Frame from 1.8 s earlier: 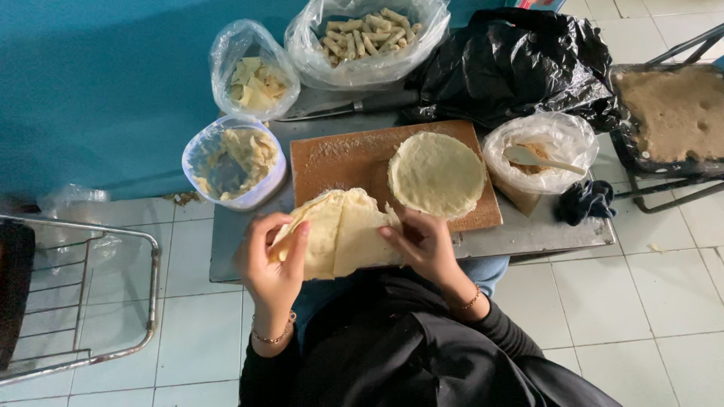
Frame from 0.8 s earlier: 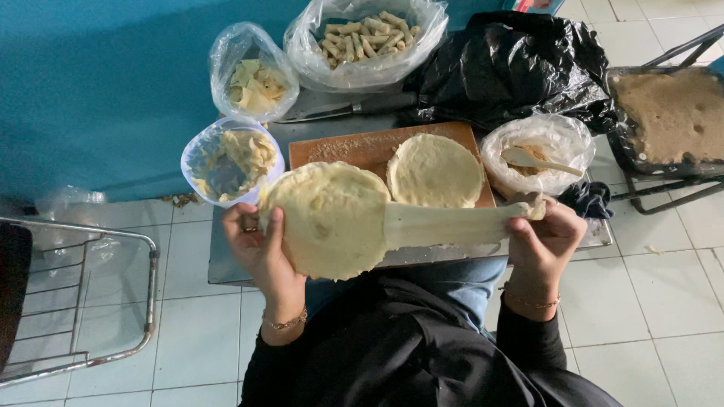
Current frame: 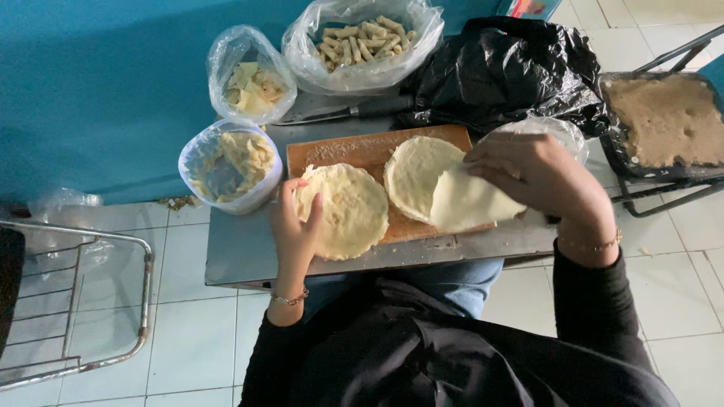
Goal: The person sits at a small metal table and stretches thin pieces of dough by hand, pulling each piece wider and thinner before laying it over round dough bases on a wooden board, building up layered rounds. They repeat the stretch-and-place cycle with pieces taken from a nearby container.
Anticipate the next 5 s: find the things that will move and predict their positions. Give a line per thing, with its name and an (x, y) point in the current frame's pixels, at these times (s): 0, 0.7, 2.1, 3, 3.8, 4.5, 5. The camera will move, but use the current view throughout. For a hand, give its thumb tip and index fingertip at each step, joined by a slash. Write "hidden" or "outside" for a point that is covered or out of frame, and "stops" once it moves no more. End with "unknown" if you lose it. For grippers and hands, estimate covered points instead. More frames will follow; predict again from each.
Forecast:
stack of thin round dough wrappers: (342, 210) (340, 211) (359, 228) (347, 237) (380, 251) (346, 271) (324, 260)
thin round dough wrapper: (472, 200) (430, 177) stops
thin round dough wrapper: hidden hidden hidden (391, 231) (400, 228) (395, 233) (426, 223)
left hand: (319, 196)/(306, 184) (309, 198)/(299, 183) (337, 223)/(331, 218) (321, 246)/(328, 225) (365, 284)/(364, 248) (334, 252)/(319, 223) (285, 254)/(257, 221)
right hand: (477, 172)/(469, 161) (419, 204)/(417, 198) (378, 236)/(375, 215) (405, 228)/(411, 228) (391, 238)/(401, 211) (399, 224)/(406, 216) (465, 196)/(468, 201)

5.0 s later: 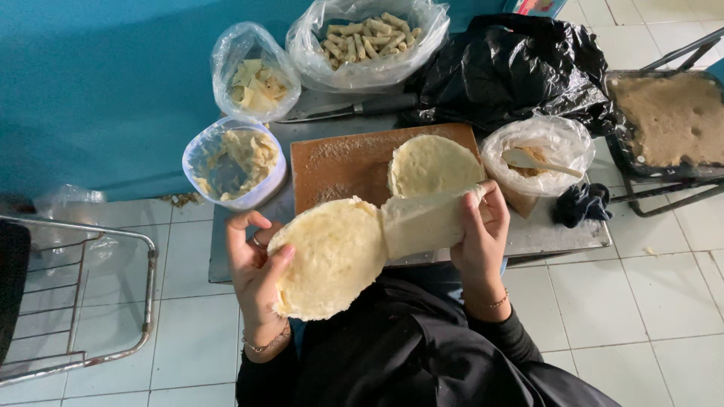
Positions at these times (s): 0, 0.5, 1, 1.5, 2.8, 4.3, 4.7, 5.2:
stack of thin round dough wrappers: (327, 258) (294, 254) (284, 248) (283, 244) (326, 228) (371, 216) (367, 217) (385, 236)
thin round dough wrapper: (430, 222) (470, 212) (479, 203) (435, 174) stops
left hand: (289, 251)/(260, 219) (234, 269)/(216, 252) (248, 249)/(232, 240) (250, 246)/(227, 233) (306, 226)/(286, 212) (375, 248)/(349, 212) (354, 244)/(338, 212) (387, 249)/(376, 231)
right hand: (469, 194)/(472, 200) (522, 191)/(517, 180) (499, 168)/(501, 164) (411, 205)/(413, 195) (441, 152)/(445, 136) (396, 234)/(391, 225) (396, 225)/(392, 221) (375, 261)/(386, 228)

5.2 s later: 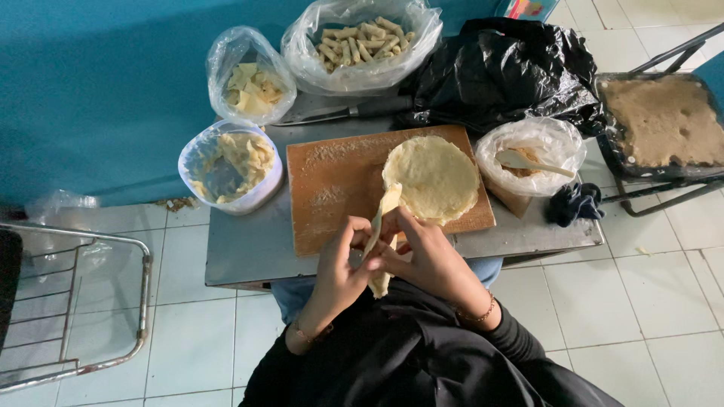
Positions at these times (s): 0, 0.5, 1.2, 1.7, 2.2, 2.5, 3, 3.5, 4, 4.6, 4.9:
stack of thin round dough wrappers: (381, 237) (379, 245) (354, 242) (367, 254) (353, 249) (363, 271) (355, 277) (353, 235) (381, 257) (378, 259) (369, 274)
thin round dough wrapper: hidden hidden hidden hidden (379, 239) (381, 249) (385, 266) (385, 233) (407, 241) (389, 244) (393, 231)
left hand: (383, 250)/(372, 233) (369, 248)/(367, 227) (336, 225)/(331, 236) (358, 247)/(354, 248) (339, 245)/(327, 217) (360, 242)/(354, 233) (363, 249)/(353, 255) (333, 222)/(328, 228) (354, 267)/(359, 274) (379, 258)/(366, 223) (363, 254)/(354, 228)
right hand: (372, 262)/(383, 229) (386, 239)/(394, 239) (390, 238)/(398, 225) (389, 236)/(412, 237) (390, 238)/(397, 223) (380, 252)/(367, 234) (384, 253)/(395, 247) (396, 242)/(401, 216) (406, 246)/(412, 235) (381, 243)/(385, 233) (408, 219)/(408, 217)

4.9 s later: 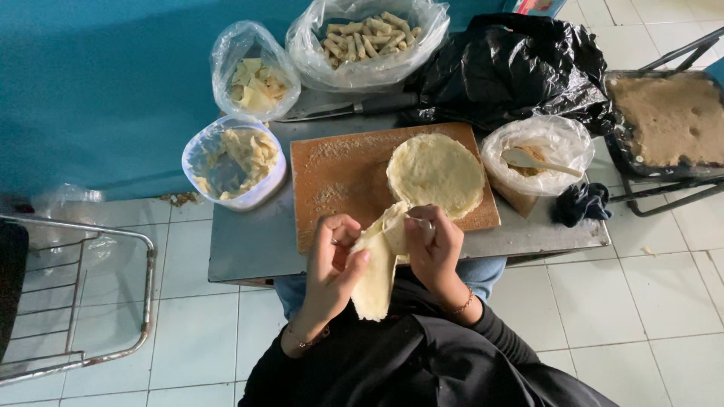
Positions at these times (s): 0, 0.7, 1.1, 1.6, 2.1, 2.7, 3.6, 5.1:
stack of thin round dough wrappers: (372, 271) (336, 238) (314, 234) (312, 235) (309, 236) (309, 236) (366, 227) (370, 225)
thin round dough wrapper: (397, 230) (442, 208) (519, 203) (476, 181) (435, 171) stops
left hand: (367, 252)/(357, 225) (296, 242)/(283, 218) (282, 240)/(268, 213) (288, 238)/(273, 211) (284, 235)/(271, 209) (284, 236)/(270, 210) (369, 238)/(342, 215) (380, 252)/(365, 230)
right hand: (412, 217)/(412, 215) (495, 185)/(491, 187) (543, 180)/(541, 179) (491, 140)/(488, 140) (414, 198)/(412, 180) (439, 216)/(433, 208) (376, 255)/(379, 220) (403, 241)/(397, 230)

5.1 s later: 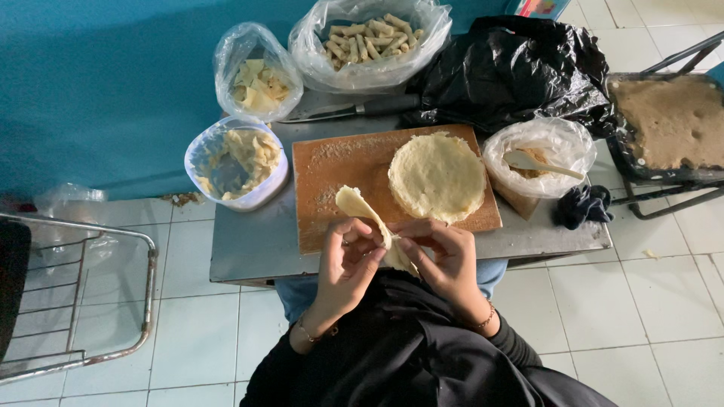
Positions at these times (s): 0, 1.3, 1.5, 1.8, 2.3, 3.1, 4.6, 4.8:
stack of thin round dough wrappers: (371, 226) (387, 237) (392, 239) (388, 246) (378, 248) (370, 244) (383, 267) (373, 270)
thin round dough wrapper: hidden hidden hidden (410, 244) (394, 252) (389, 240) (403, 250) (392, 251)
left hand: (381, 253)/(366, 231) (385, 265)/(373, 229) (377, 266)/(368, 236) (372, 260)/(359, 230) (365, 234)/(353, 202) (359, 233)/(362, 230) (378, 279)/(380, 247) (394, 280)/(387, 245)
right hand: (404, 242)/(398, 231) (396, 239)/(400, 231) (408, 230)/(422, 237) (419, 227)/(429, 234) (387, 251)/(393, 247) (391, 249)/(393, 231) (388, 259)/(405, 236) (381, 273)/(395, 250)

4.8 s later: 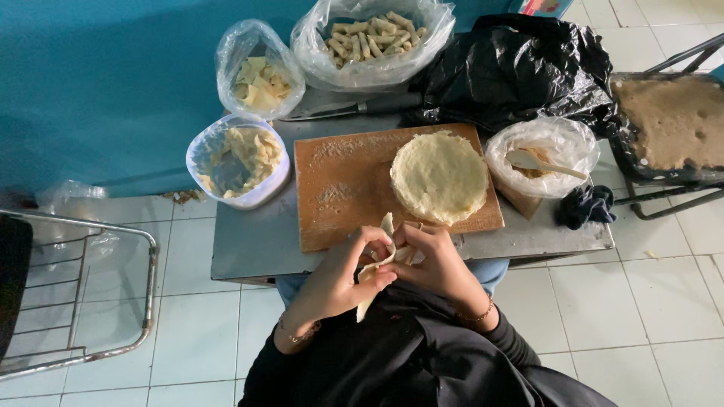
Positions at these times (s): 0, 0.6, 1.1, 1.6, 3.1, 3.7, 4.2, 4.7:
stack of thin round dough wrappers: (374, 269) (338, 261) (351, 261) (335, 244) (273, 233) stops
thin round dough wrapper: (394, 250) (397, 241) (395, 259) (402, 247) (474, 183) (437, 171) stops
left hand: (395, 279)/(389, 244) (328, 245)/(317, 214) (337, 261)/(331, 235) (304, 242)/(288, 221) (239, 233)/(224, 209) (248, 234)/(232, 210) stops
right hand: (382, 272)/(396, 249) (408, 235)/(424, 234) (401, 262)/(395, 222) (411, 222)/(417, 220) (486, 156)/(494, 155) (431, 201)/(419, 188) (481, 184)/(474, 171) (478, 196)/(476, 191)

